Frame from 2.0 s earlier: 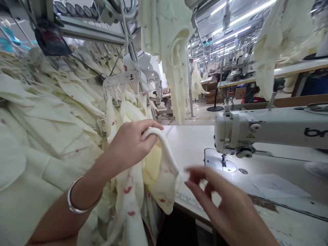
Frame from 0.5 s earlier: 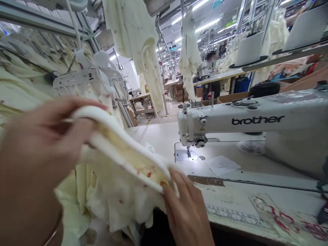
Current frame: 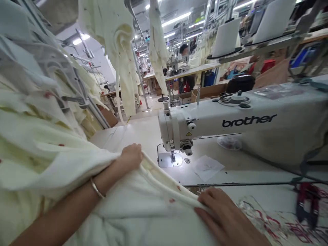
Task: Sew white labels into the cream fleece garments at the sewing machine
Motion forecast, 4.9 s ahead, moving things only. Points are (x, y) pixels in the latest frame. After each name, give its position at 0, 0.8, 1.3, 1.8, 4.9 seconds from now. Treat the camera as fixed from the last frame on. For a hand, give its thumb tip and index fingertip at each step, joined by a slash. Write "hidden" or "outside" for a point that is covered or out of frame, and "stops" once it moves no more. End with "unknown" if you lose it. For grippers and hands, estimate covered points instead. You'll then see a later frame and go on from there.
cream fleece garment with red prints: (105, 191) (131, 186) (131, 182) (131, 179) (122, 169)
left hand: (139, 153)/(140, 153) (167, 190)/(164, 193) (192, 205)/(188, 199) (193, 201)/(190, 197) (171, 156)/(170, 157)
right hand: (198, 205)/(199, 209) (207, 204)/(204, 204) (213, 207)/(211, 208) (211, 204)/(207, 201) (184, 172)/(178, 175)

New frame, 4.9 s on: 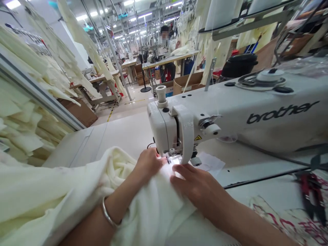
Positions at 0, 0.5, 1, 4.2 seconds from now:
cream fleece garment with red prints: (100, 195) (104, 192) (105, 183) hidden
left hand: (164, 159)/(163, 160) (163, 159)/(162, 159) (156, 155)/(158, 156) unknown
right hand: (185, 181)/(177, 187) (186, 180)/(176, 185) (179, 187)/(167, 171) unknown

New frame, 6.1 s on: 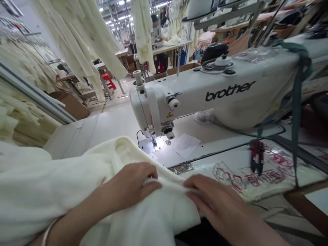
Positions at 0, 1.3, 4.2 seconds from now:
cream fleece garment with red prints: (97, 188) (107, 179) (90, 175)
left hand: (157, 186)/(153, 186) (177, 180)/(176, 182) (150, 141)/(149, 145)
right hand: (199, 204)/(204, 207) (192, 186)/(193, 181) unknown

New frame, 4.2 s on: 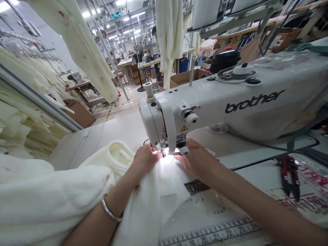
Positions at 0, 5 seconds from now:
left hand: (158, 152)/(157, 157) outside/(143, 209)

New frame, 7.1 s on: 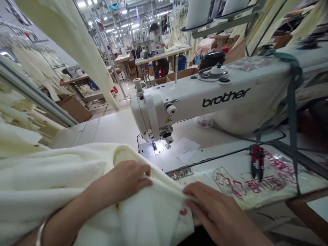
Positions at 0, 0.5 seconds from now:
left hand: (149, 183)/(147, 184) (176, 195)/(174, 184)
right hand: (191, 198)/(186, 202) (194, 191)/(191, 191)

